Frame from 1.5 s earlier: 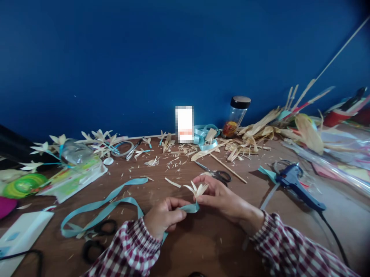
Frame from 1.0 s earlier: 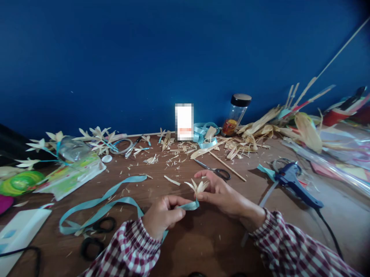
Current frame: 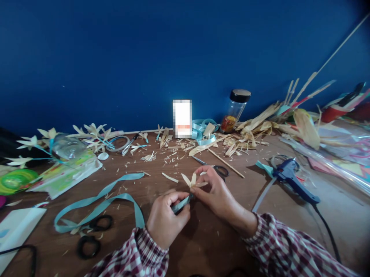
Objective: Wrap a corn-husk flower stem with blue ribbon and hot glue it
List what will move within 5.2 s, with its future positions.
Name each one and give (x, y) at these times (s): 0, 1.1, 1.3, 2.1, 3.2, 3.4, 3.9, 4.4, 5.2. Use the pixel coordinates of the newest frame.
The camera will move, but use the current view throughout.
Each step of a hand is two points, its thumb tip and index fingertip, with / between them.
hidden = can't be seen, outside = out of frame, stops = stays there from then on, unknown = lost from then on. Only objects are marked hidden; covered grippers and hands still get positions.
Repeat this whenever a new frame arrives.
corn-husk flower: (192, 184) (189, 181) (186, 182) (192, 185) (198, 197) (196, 191) (193, 188) (191, 186) (192, 180)
left hand: (186, 205)/(191, 200) (181, 190)/(185, 193) (179, 194)/(183, 195) (189, 205)/(197, 203) (187, 216)/(191, 213) (187, 213)/(189, 211) (184, 206)/(189, 204) (182, 205)/(188, 203) (193, 197)/(188, 195)
right hand: (192, 189)/(197, 175) (188, 185)/(194, 174) (194, 180)/(196, 174) (193, 187)/(188, 192) (201, 211)/(196, 206) (196, 199)/(196, 205) (190, 195)/(199, 203) (189, 193)/(191, 197) (188, 187)/(192, 191)

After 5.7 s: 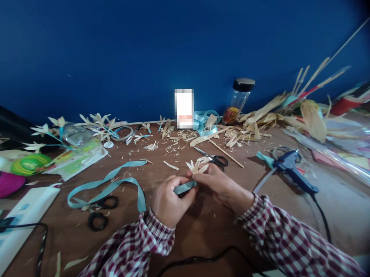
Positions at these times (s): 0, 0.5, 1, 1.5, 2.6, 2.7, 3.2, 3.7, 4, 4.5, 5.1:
corn-husk flower: (195, 169) (194, 168) (193, 169) (193, 169) (198, 173) (198, 174) (195, 187) (194, 188) (193, 186) (189, 184) (190, 183)
left hand: (193, 188)/(191, 185) (192, 188)/(188, 185) (191, 189)/(181, 188) (189, 187)/(180, 185) (193, 190)/(186, 192) (187, 177)/(184, 190) (195, 200)/(189, 207) (188, 205)/(190, 207) (185, 204)/(189, 204) (185, 201)/(189, 202) (188, 200)/(189, 202)
right hand: (191, 178)/(189, 177) (190, 173)/(194, 179) (191, 174)/(191, 178) (188, 174)/(191, 177) (197, 184)/(197, 184) (197, 186)/(199, 185) (195, 196)/(196, 198) (195, 200)/(196, 200) (194, 198)/(195, 200) (189, 194)/(192, 198) (191, 194)/(193, 196)

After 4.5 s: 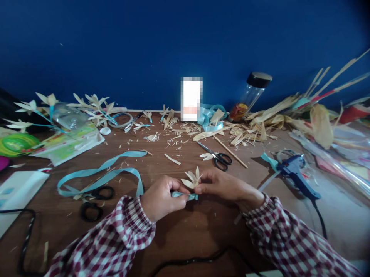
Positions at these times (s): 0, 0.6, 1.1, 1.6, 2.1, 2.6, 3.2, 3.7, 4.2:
corn-husk flower: (194, 181) (194, 180) (193, 175) (192, 171) (188, 167) (189, 170) (193, 174) (198, 180) (200, 183)
left hand: (187, 198)/(191, 199) (190, 197)/(191, 199) (189, 192)/(191, 193) (191, 188)/(188, 189) (188, 181)/(187, 184) (190, 185)/(191, 185) (192, 189)/(193, 190) (194, 197)/(196, 198) (197, 201)/(200, 203)
right hand: (194, 192)/(195, 196) (195, 191)/(196, 194) (193, 182)/(195, 186) (190, 179)/(198, 184) (192, 174)/(194, 180) (195, 177)/(195, 185) (198, 183)/(195, 189) (202, 192)/(195, 187) (200, 197)/(199, 196)

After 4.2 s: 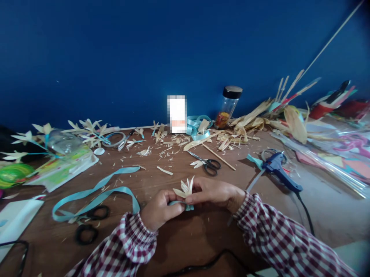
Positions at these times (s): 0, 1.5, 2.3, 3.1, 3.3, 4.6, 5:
corn-husk flower: (187, 190) (185, 175) (186, 173) (190, 177) (190, 182) stops
left hand: (187, 208)/(191, 209) (182, 191)/(180, 191) (184, 188)/(182, 192) (183, 195)/(178, 201) (184, 202)/(184, 205) (188, 202)/(188, 203) (186, 199)/(186, 206)
right hand: (187, 203)/(188, 202) (183, 181)/(190, 185) (183, 184)/(188, 186) (190, 191)/(191, 192) (188, 194)/(190, 195) stops

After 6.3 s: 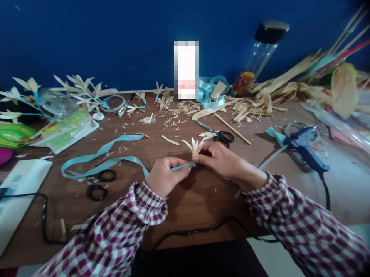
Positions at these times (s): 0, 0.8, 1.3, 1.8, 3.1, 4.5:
corn-husk flower: (194, 149) (191, 149) (191, 147) (189, 147) (188, 146) (191, 140)
long light-blue ribbon: (129, 158) (130, 158) (129, 157) (130, 158) (129, 155) (120, 162)
left hand: (193, 168)/(191, 171) (194, 167)/(191, 168) (192, 163)/(190, 168) (192, 165)/(190, 164) (186, 159)/(185, 160) (188, 149)/(186, 148)

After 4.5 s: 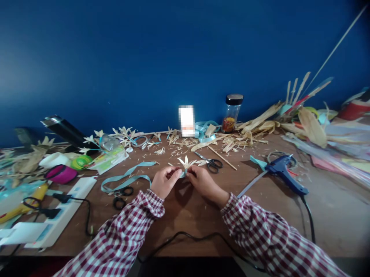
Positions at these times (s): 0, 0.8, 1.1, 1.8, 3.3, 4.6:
left hand: (181, 170)/(182, 171) (186, 178)/(186, 170) (187, 175)/(186, 171) (184, 170)/(182, 168) unknown
right hand: (187, 174)/(187, 178) (188, 173)/(184, 176) (190, 174)/(184, 176) (187, 172)/(184, 171) (181, 175)/(178, 176) (182, 174)/(183, 178)

